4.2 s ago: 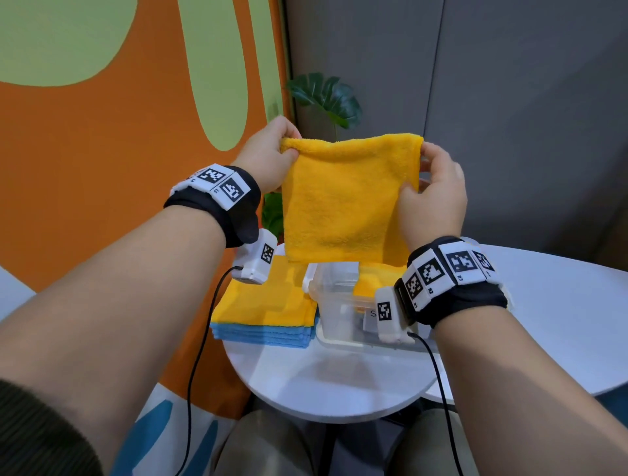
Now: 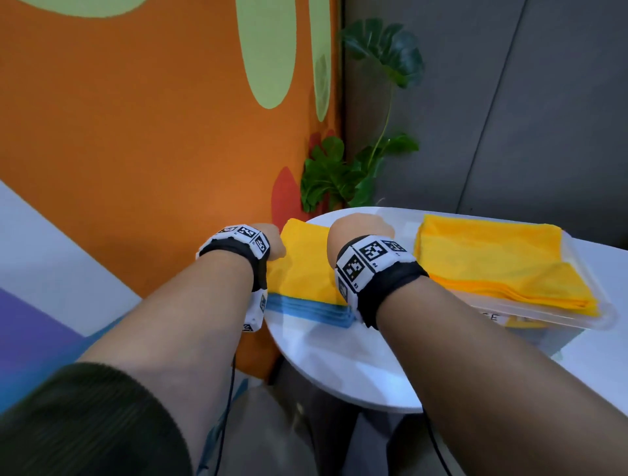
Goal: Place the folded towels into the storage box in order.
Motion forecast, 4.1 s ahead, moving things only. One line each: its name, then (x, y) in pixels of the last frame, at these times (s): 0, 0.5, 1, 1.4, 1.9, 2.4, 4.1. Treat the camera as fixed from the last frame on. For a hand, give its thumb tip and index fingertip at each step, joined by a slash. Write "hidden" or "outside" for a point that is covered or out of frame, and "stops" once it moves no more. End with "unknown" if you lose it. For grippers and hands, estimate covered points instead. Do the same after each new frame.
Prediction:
yellow towel: hidden hidden (312, 249) (334, 186) (408, 166) (523, 185) (526, 250)

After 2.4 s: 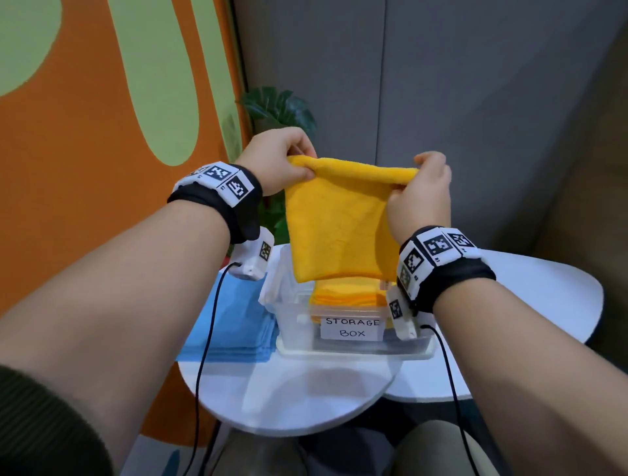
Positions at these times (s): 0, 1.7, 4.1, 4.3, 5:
yellow towel: (345, 218) (369, 264) (355, 248) stops
stack of blue towels: (228, 355) (228, 355) (228, 355) (228, 355) (241, 353)
clear plastic storage box: (345, 314) (345, 314) (345, 314) (345, 314) (347, 297)
left hand: (315, 172)/(315, 159) (333, 288)/(333, 272) (280, 264)/(284, 254) (252, 276)/(257, 267) (240, 334)/(241, 312)

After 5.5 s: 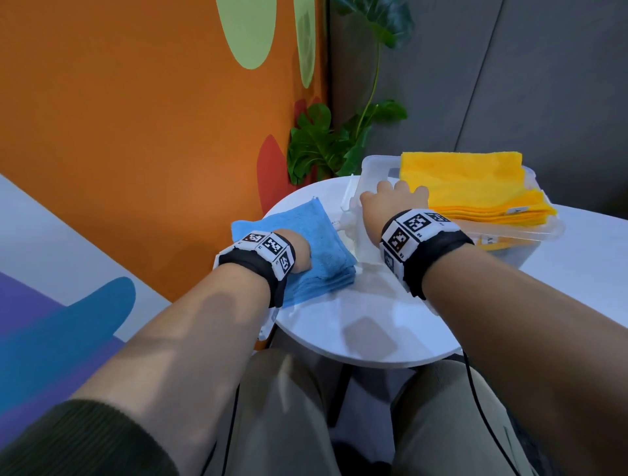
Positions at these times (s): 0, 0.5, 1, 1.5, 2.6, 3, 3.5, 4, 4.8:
blue towel: (306, 245) (306, 272) (290, 268) (290, 244) (278, 249) (289, 253) (290, 261) (283, 264) (288, 274)
stack of blue towels: (316, 286) (317, 312) (309, 321) hidden hidden hidden hidden hidden hidden
left hand: (310, 258)/(302, 259) (305, 270)/(313, 264) (261, 272)/(232, 254) (276, 234)/(277, 200) (228, 202)/(225, 202) (235, 215)/(233, 213) (250, 238)/(244, 232) (249, 232)/(250, 235) (256, 246)/(256, 247)
right hand: (379, 220)/(369, 200) (343, 265)/(331, 254) (336, 272)/(330, 273) (315, 224)/(311, 174) (323, 198)/(330, 181) (348, 206)/(334, 195) (335, 218)/(325, 211) (332, 232)/(322, 217) (327, 237)/(332, 237)

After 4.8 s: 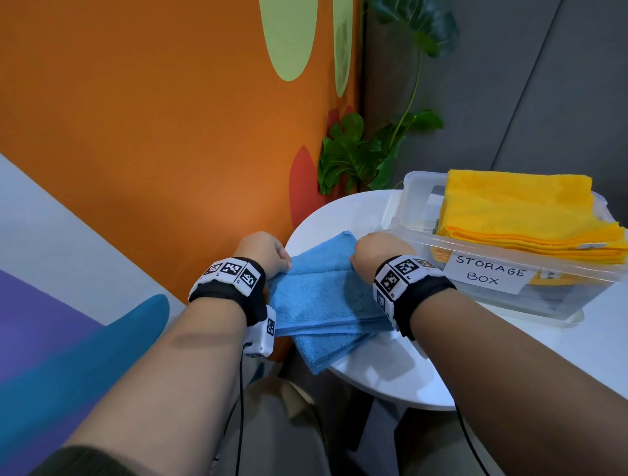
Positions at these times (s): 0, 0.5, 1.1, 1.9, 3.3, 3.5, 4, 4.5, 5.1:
blue towel: (322, 297) (320, 303) (326, 315) (323, 315) (332, 261) (354, 220) (452, 178) (463, 204) (448, 228)
left hand: (289, 264)/(289, 265) (288, 275)/(288, 265) (297, 294)/(293, 280) (308, 316)/(302, 295) (309, 258)/(313, 244) (322, 212)/(329, 199) (405, 213)/(395, 177) (437, 248)/(417, 224) (422, 234)/(430, 220)
right hand: (363, 258)/(368, 258) (362, 259)/(350, 250) (358, 277)/(357, 278) (358, 299)/(347, 293) (343, 277)/(352, 250) (364, 240)/(374, 214) (481, 184)/(483, 176) (486, 205)/(497, 211) (435, 232)/(459, 221)

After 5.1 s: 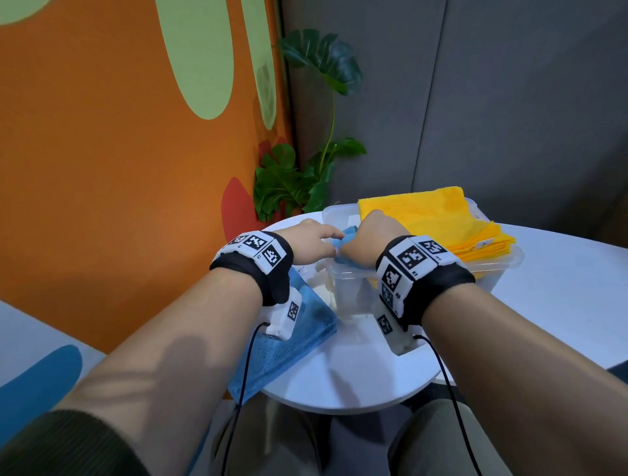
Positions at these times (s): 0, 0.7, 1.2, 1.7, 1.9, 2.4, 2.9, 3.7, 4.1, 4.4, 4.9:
blue towel: (292, 332) (292, 332) (292, 332) (292, 332) (292, 332) (264, 332) (233, 334) (148, 312) (205, 358) (216, 348) (209, 342)
left hand: (335, 251)/(344, 237) (338, 246)/(340, 232) (338, 245)/(343, 231) (330, 241)/(338, 219) (284, 245)/(284, 232) (222, 305)/(205, 303) (238, 262)/(234, 253) (198, 260)/(199, 258) (212, 296)/(210, 270) (203, 301)/(198, 310) (202, 313)/(204, 300)
right hand: (345, 247)/(365, 236) (335, 242)/(360, 250) (326, 293)/(354, 280) (313, 285)/(358, 288) (310, 281)/(358, 290) (310, 282)/(360, 293) (287, 253)/(312, 221) (265, 238)/(274, 235) (282, 301)/(299, 295) (283, 300)/(290, 294) (263, 283)/(242, 273)

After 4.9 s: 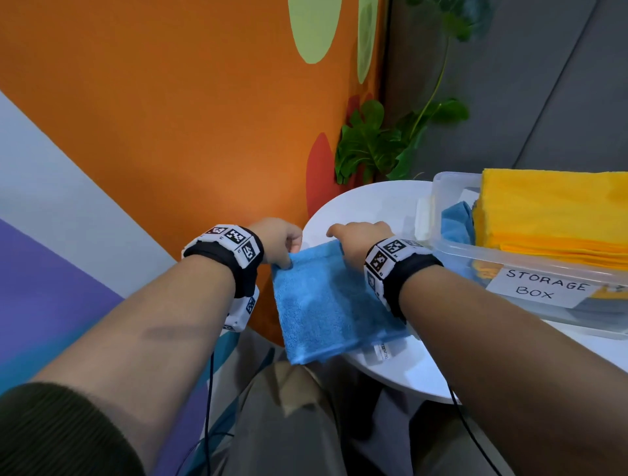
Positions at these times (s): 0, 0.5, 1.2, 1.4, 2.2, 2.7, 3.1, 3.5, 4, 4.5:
blue towel: (332, 300) (334, 304) (335, 307) (335, 308) (334, 310) (327, 296) (331, 299) (331, 248) (428, 158) (495, 205)
left hand: (289, 266)/(294, 254) (300, 273)/(295, 271) (299, 283)/(297, 279) (308, 286)/(305, 272) (316, 300)/(314, 278) (318, 298)/(314, 278) (315, 303)/(321, 280) (310, 242)/(322, 228) (371, 179)/(387, 129) (445, 202)/(479, 176)
right hand: (352, 248)/(330, 234) (351, 253)/(355, 261) (346, 268)/(352, 270) (355, 268)/(351, 265) (346, 285)/(350, 278) (345, 294)/(344, 277) (348, 310)/(353, 282) (341, 265)/(354, 247) (455, 183)/(464, 174) (516, 209)/(536, 224)

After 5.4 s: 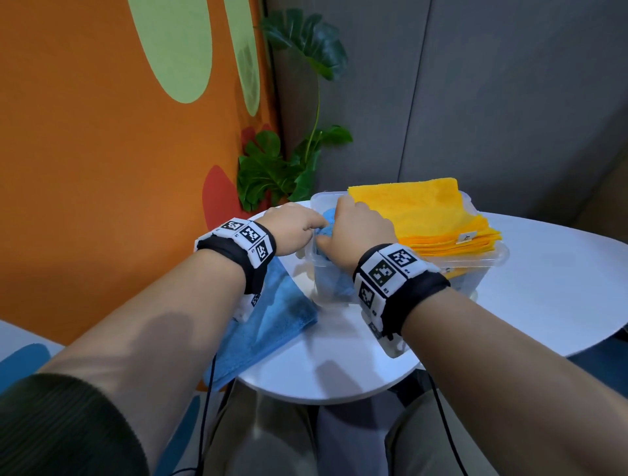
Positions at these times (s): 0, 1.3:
left hand: (302, 231)/(322, 238) (248, 236)/(278, 217)
right hand: (320, 228)/(339, 216) (298, 263)/(337, 270)

